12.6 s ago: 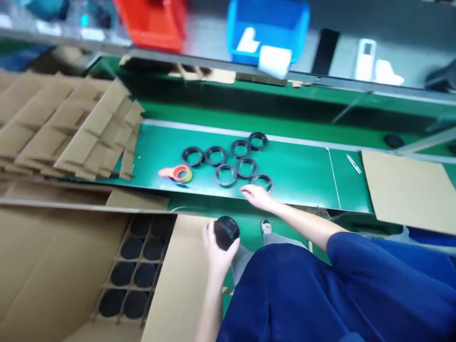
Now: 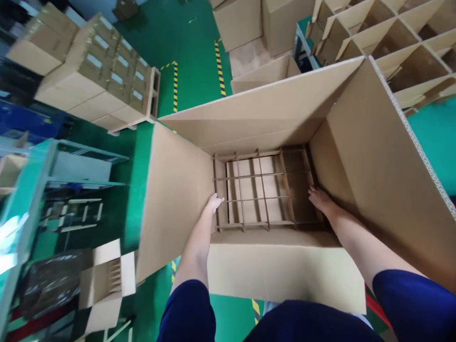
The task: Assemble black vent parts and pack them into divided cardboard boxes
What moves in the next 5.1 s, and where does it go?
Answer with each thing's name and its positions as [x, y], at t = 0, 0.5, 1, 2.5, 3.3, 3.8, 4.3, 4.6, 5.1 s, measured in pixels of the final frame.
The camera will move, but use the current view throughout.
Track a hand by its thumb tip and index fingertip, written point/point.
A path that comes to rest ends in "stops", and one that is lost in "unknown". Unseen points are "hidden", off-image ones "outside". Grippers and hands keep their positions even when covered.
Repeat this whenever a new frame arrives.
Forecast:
black vent ring: hidden hidden hidden hidden [417, 293] [417, 293] [417, 293] [417, 293] outside
left hand: [233, 196]/[224, 191] [248, 227]/[249, 221] [250, 229]/[252, 224] [249, 253]/[248, 242] outside outside outside outside outside
right hand: [311, 199]/[307, 202] [298, 172]/[304, 178] [297, 174]/[308, 176] [392, 239]/[417, 213] outside outside outside outside unknown

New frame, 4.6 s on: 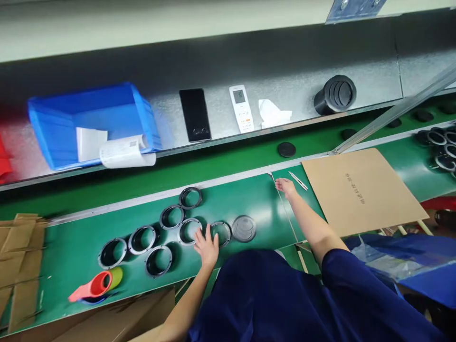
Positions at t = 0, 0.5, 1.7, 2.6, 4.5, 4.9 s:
round black vent cover: [286, 149] [280, 148] [195, 234] [225, 236] stops
round black vent cover: [348, 134] [348, 134] hidden hidden [267, 154] [234, 233]
black vent ring: [220, 234] [217, 237] [205, 256] hidden hidden hidden
left hand: [215, 235]/[208, 226] [219, 228]/[213, 224] [167, 237]/[189, 224] [190, 260]/[205, 255] [231, 201]/[231, 202] [212, 226]/[231, 219]
right hand: [277, 177]/[278, 180] [275, 147]/[276, 152] [194, 218]/[191, 226] [219, 256]/[216, 227] [270, 158]/[272, 151] [217, 225]/[215, 225]

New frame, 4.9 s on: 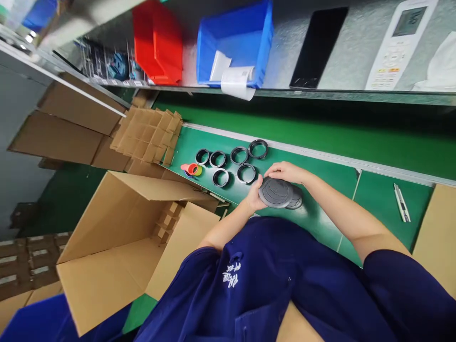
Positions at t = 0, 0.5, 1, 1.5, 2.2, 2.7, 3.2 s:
round black vent cover: [276, 192] [242, 190] [232, 189] [242, 174] [239, 175] [206, 207] [173, 239]
left hand: [261, 176]/[279, 181] [228, 182]/[245, 180] [218, 183]/[237, 180] [219, 183]/[231, 183] [244, 188]/[247, 177] unknown
right hand: [267, 176]/[264, 177] [243, 182]/[243, 186] [235, 183]/[234, 180] [236, 185]/[245, 165] [250, 181]/[258, 169] unknown

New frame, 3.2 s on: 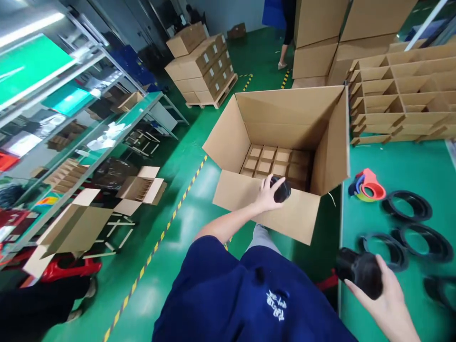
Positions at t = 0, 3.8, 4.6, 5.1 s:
round black vent cover: [281, 189] [254, 152] stops
left hand: [283, 204]/[285, 178] [286, 230]/[289, 207] [289, 229]/[287, 202] [288, 237]/[286, 203]

